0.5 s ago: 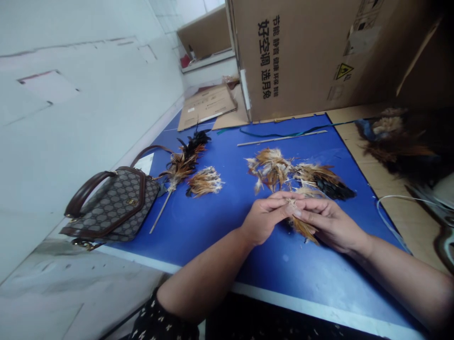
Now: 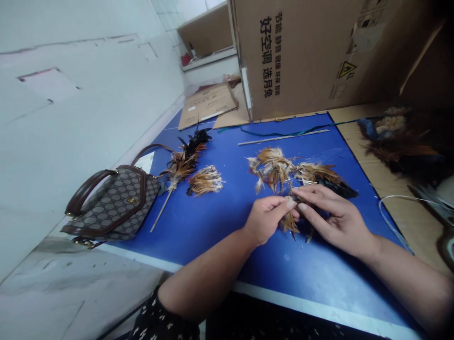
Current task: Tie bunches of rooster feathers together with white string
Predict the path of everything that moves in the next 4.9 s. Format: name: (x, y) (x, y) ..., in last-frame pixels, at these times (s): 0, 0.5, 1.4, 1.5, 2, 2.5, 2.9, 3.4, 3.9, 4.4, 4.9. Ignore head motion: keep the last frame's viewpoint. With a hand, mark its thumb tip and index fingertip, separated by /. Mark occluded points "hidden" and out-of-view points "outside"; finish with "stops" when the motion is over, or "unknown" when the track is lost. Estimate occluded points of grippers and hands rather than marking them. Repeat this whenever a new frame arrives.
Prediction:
small bunch of brown and white rooster feathers: (289, 216) (275, 202) (292, 211) (292, 211) (279, 200) (268, 191) (278, 199) (288, 209) stops
left hand: (293, 201)/(297, 211) (278, 189)/(282, 193) (295, 202)/(298, 202) (296, 203)/(299, 202) (276, 189)/(279, 190) (265, 184)/(268, 184) (278, 190)/(280, 191) (294, 201)/(295, 204) (288, 196)/(289, 197) stops
right hand: (303, 208)/(292, 193) (308, 224)/(302, 225) (297, 206)/(300, 213) (296, 206)/(300, 213) (299, 205)/(300, 210) (288, 219)/(288, 223) (303, 200)/(303, 207) (297, 213)/(297, 214) (299, 214)/(292, 210) (299, 216)/(292, 210) (296, 216)/(286, 209)

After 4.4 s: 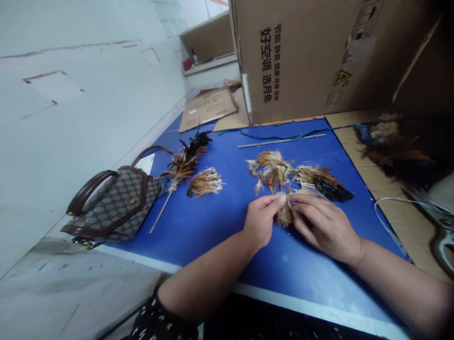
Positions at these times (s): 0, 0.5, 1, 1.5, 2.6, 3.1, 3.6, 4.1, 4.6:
small bunch of brown and white rooster feathers: (284, 210) (284, 210) (238, 179) (265, 190) (284, 212) (283, 218) (282, 207) (264, 190) (284, 208)
left hand: (286, 198)/(289, 198) (289, 200)/(289, 198) (234, 166)/(234, 166) (266, 183)/(269, 181) (285, 200)/(290, 205) (290, 204)/(291, 214) (284, 198)/(288, 198) (261, 182)/(264, 183) (288, 202)/(289, 200)
right hand: (297, 217)/(291, 211) (295, 217)/(284, 211) (268, 253)/(253, 231) (285, 207)/(277, 198) (295, 205)/(289, 200) (296, 208)/(280, 198) (286, 208)/(282, 203) (292, 198)/(294, 210) (286, 210)/(289, 222)

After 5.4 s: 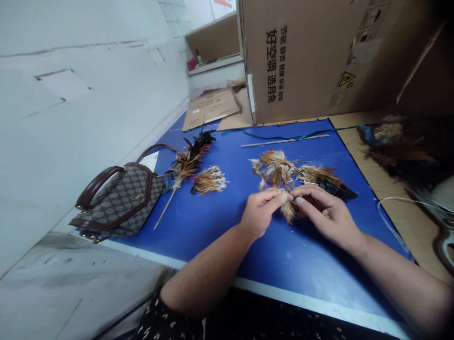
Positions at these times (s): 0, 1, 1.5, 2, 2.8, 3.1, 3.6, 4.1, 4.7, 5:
small bunch of brown and white rooster feathers: (287, 206) (273, 199) (284, 204) (286, 206) (284, 206) (277, 197) (286, 219) (288, 214) (274, 198) (285, 203)
left hand: (289, 196)/(294, 200) (275, 185)/(279, 191) (286, 192)/(289, 196) (291, 195)/(294, 196) (289, 193)/(292, 196) (278, 185)/(284, 187) (301, 209)/(295, 221) (298, 208)/(294, 217) (277, 186)/(279, 188) (288, 194)/(293, 193)
right hand: (297, 201)/(291, 199) (301, 202)/(301, 205) (297, 199)/(298, 202) (293, 202)/(290, 203) (292, 203)/(289, 203) (294, 202)/(292, 202) (298, 210)/(285, 201) (299, 203)/(292, 202) (293, 201)/(292, 205) (294, 197)/(293, 200)

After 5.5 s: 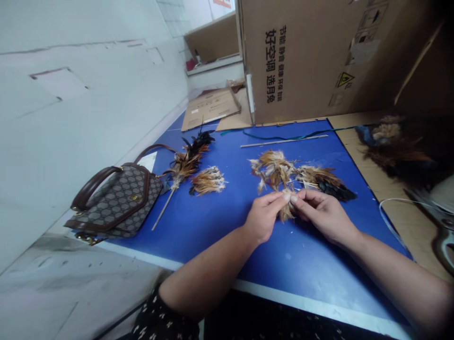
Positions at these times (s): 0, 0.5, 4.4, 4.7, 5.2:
small bunch of brown and white rooster feathers: (286, 206) (280, 204) (276, 202) stops
left hand: (291, 196)/(295, 194) (286, 192)/(290, 197) (281, 192)/(283, 199) stops
right hand: (290, 201)/(294, 208) (298, 196)/(293, 189) unknown

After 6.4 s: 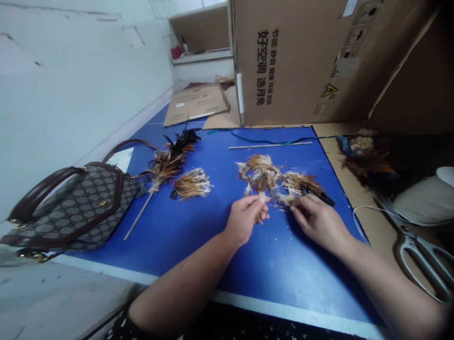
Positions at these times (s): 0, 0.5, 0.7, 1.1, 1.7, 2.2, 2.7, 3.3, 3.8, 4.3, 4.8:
small bunch of brown and white rooster feathers: (261, 206) (271, 212) (274, 213) (277, 216) (276, 215) (276, 217) (277, 216) (279, 220) (281, 219) (245, 192) (204, 177)
left hand: (267, 197)/(269, 200) (273, 202)/(277, 207) (276, 204)/(281, 205) (279, 207)/(281, 214) (281, 208)/(278, 218) (281, 210)/(282, 215) (280, 208)/(282, 215) (285, 213)/(283, 225) (287, 216)/(287, 224) (248, 184)/(249, 186) (199, 161)/(204, 165)
right hand: (294, 207)/(292, 210) (286, 213)/(285, 216) (284, 215)/(283, 219) (280, 216)/(284, 226) (286, 212)/(281, 213) (288, 208)/(284, 210) (284, 213)/(281, 215) (287, 211)/(283, 209) (289, 209)/(286, 214) (284, 234)/(273, 211) (267, 256)/(251, 225)

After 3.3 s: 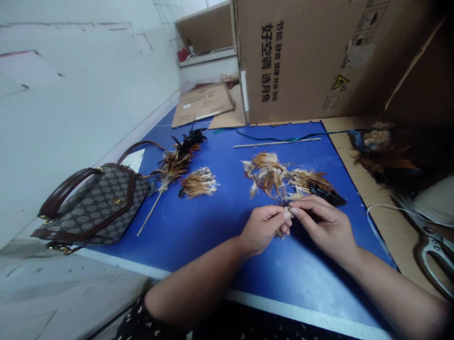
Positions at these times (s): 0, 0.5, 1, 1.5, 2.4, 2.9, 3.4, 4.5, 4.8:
small bunch of brown and white rooster feathers: (286, 219) (288, 218) (250, 191) (209, 176) (194, 161) (251, 180) (264, 195) (281, 209) (265, 196)
left hand: (292, 212)/(290, 224) (294, 215)/(294, 224) (253, 182)/(255, 184) (204, 160)/(209, 164) (181, 135)/(192, 137) (254, 165)/(255, 168) (271, 184)/(274, 188) (290, 203)/(287, 211) (272, 186)/(272, 191)
right hand: (294, 210)/(290, 208) (297, 208)/(294, 213) (291, 234)/(280, 210) (273, 255)/(257, 224) (230, 218)/(226, 198) (262, 277)/(244, 246) (284, 202)/(277, 200) (296, 205)/(287, 193) (307, 198)/(301, 184)

